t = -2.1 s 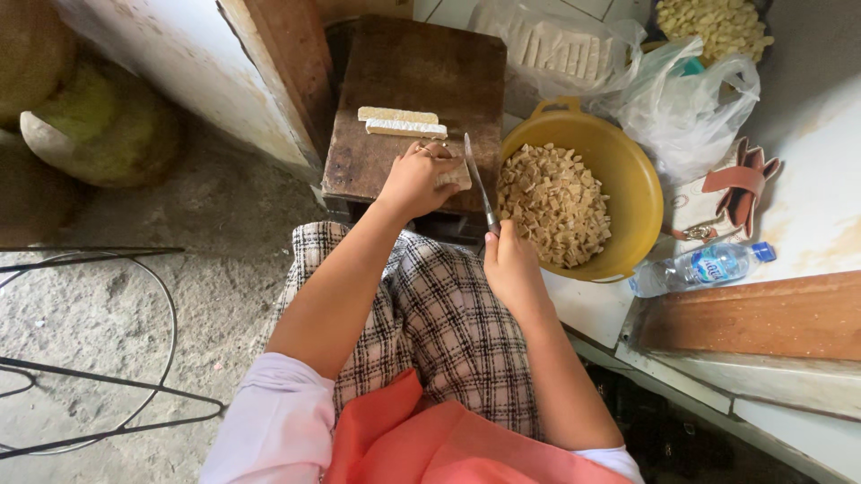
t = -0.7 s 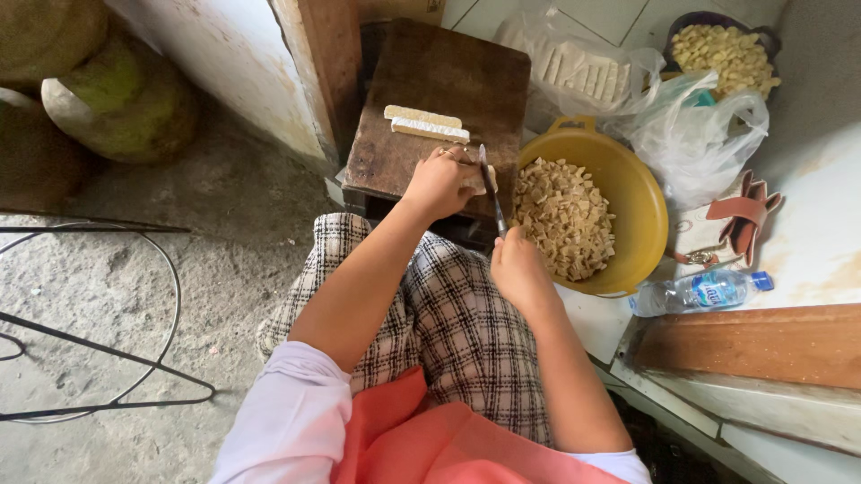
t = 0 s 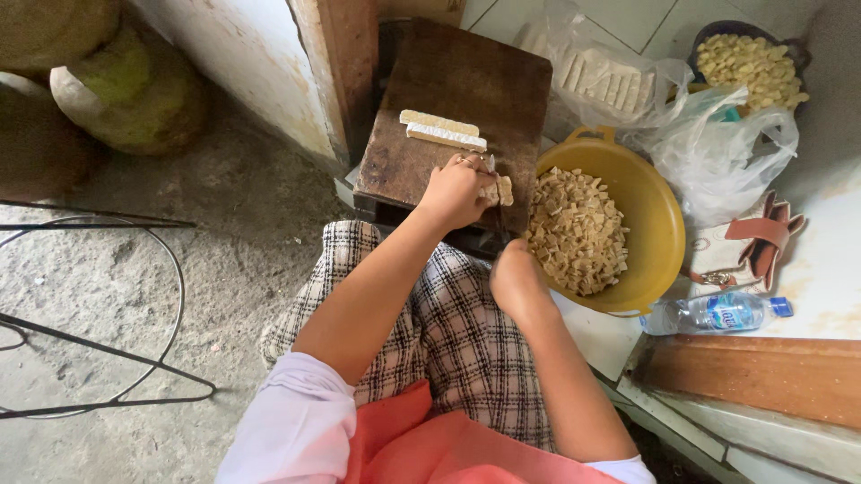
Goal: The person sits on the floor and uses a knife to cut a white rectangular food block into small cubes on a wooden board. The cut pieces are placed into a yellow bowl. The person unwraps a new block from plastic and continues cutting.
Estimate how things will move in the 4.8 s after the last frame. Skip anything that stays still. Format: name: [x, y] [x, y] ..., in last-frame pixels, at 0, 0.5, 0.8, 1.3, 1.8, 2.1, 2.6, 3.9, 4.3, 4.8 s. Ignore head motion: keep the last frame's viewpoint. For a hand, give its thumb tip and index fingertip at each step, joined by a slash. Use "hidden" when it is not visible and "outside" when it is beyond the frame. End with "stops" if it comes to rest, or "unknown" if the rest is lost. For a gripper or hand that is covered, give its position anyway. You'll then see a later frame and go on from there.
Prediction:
left hand: [485, 206]/[494, 183] [484, 200]/[493, 184] [485, 199]/[492, 181] [480, 202]/[488, 179] [481, 202]/[489, 180] [476, 204]/[487, 179] [474, 200]/[485, 184] [467, 202]/[484, 175] [469, 204]/[481, 180] [470, 198]/[480, 172]
right hand: [506, 260]/[518, 255] [514, 248]/[525, 256] [510, 252]/[521, 258] [515, 244]/[523, 253] [507, 252]/[518, 256] [505, 248]/[516, 251] [507, 255]/[519, 259] [503, 248]/[511, 249] stops

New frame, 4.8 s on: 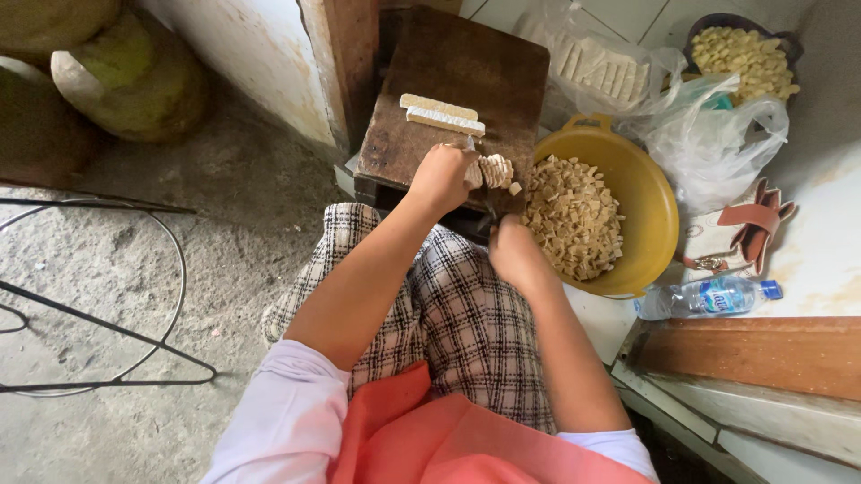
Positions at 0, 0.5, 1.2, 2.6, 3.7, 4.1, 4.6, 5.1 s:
left hand: [465, 185]/[475, 158] [469, 184]/[474, 157] [468, 185]/[472, 158] [462, 182]/[468, 154] [462, 184]/[462, 151] stops

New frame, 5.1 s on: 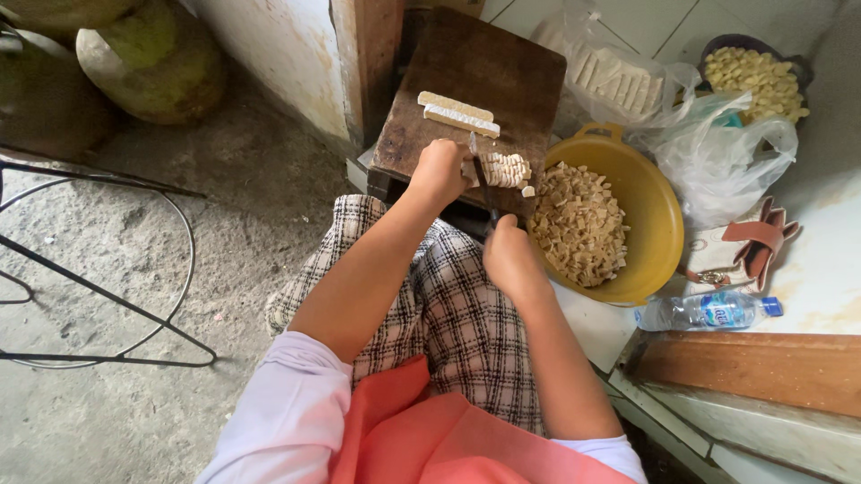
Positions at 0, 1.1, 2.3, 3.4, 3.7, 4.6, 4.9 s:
kitchen knife with dark handle: [482, 180] [480, 183] [481, 188] [474, 179] [476, 192] [603, 217] [567, 201]
left hand: [469, 182]/[469, 157] [466, 184]/[463, 156] [466, 181]/[461, 160] [466, 181]/[464, 162] [467, 187]/[463, 160] [565, 203]/[583, 183] [480, 148]/[494, 102]
right hand: [494, 232]/[504, 236] [490, 234]/[503, 240] [488, 237]/[503, 242] [485, 226]/[494, 223] [487, 231]/[498, 235] [598, 262]/[604, 271] [559, 254]/[565, 263]

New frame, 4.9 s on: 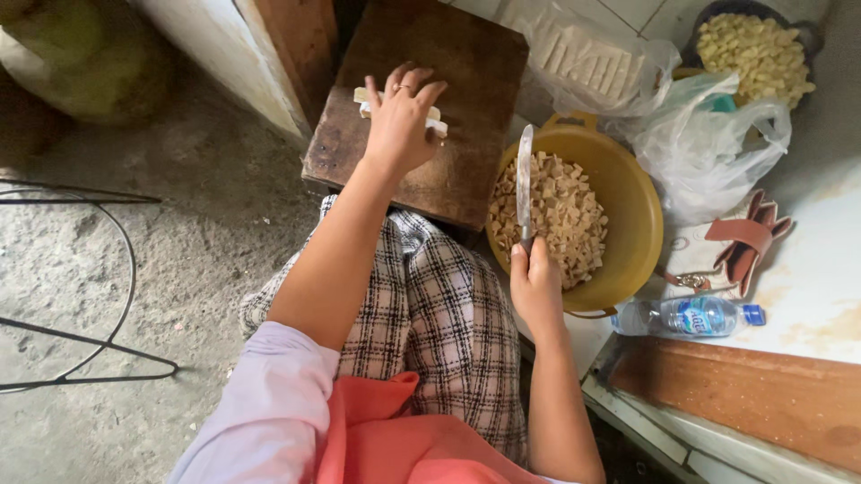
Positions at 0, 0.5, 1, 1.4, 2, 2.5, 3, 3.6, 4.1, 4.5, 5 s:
kitchen knife with dark handle: [525, 190] [493, 189] [467, 176] [467, 172] [466, 175] [462, 171] [459, 173] [459, 171] [456, 177] [462, 175] [452, 179]
bunch of white tempeh strips: [401, 113] [424, 139] [427, 147] [414, 150] [417, 152] [418, 150] [418, 151] [423, 153] stops
left hand: [430, 135]/[440, 84] [420, 153]/[425, 127] [428, 165]/[442, 139] [437, 166]/[441, 144] [443, 156]/[452, 152] [443, 159]/[452, 154] [440, 157]/[447, 156] [443, 159]/[447, 153] [443, 160]/[447, 156] [442, 170]/[446, 158] [434, 171]/[441, 168]
right hand: [516, 247]/[524, 256] [491, 247]/[498, 254] [465, 222]/[479, 223] [471, 221]/[485, 219] [471, 223]/[485, 223] [468, 218]/[484, 219] [476, 231]/[485, 219] [466, 222]/[479, 229] [470, 238]/[478, 228] [470, 233]/[479, 192] [457, 247]/[464, 192]

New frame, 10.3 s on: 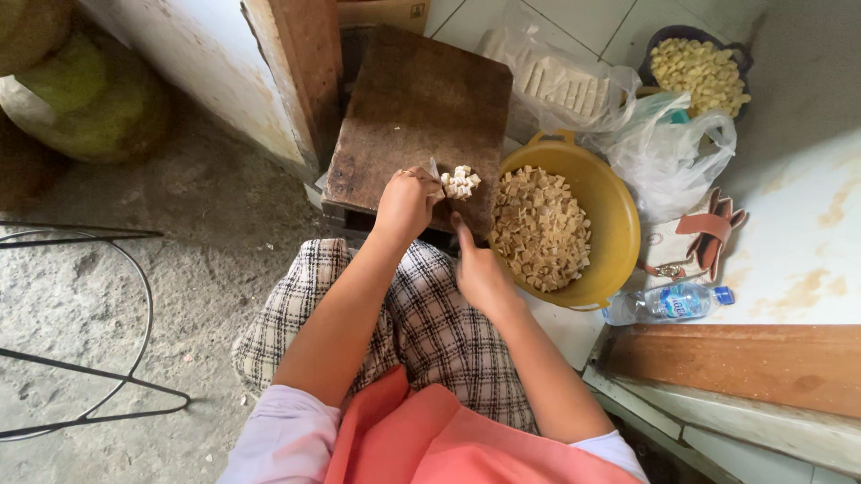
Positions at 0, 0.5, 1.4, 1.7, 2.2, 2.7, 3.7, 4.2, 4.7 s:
left hand: [431, 198]/[441, 191] [422, 200]/[434, 186] [419, 197]/[432, 188] [419, 199]/[431, 190] [421, 198]/[430, 189] [422, 196]/[426, 185] [416, 198]/[428, 186] [419, 197]/[422, 180] [420, 199]/[426, 192]

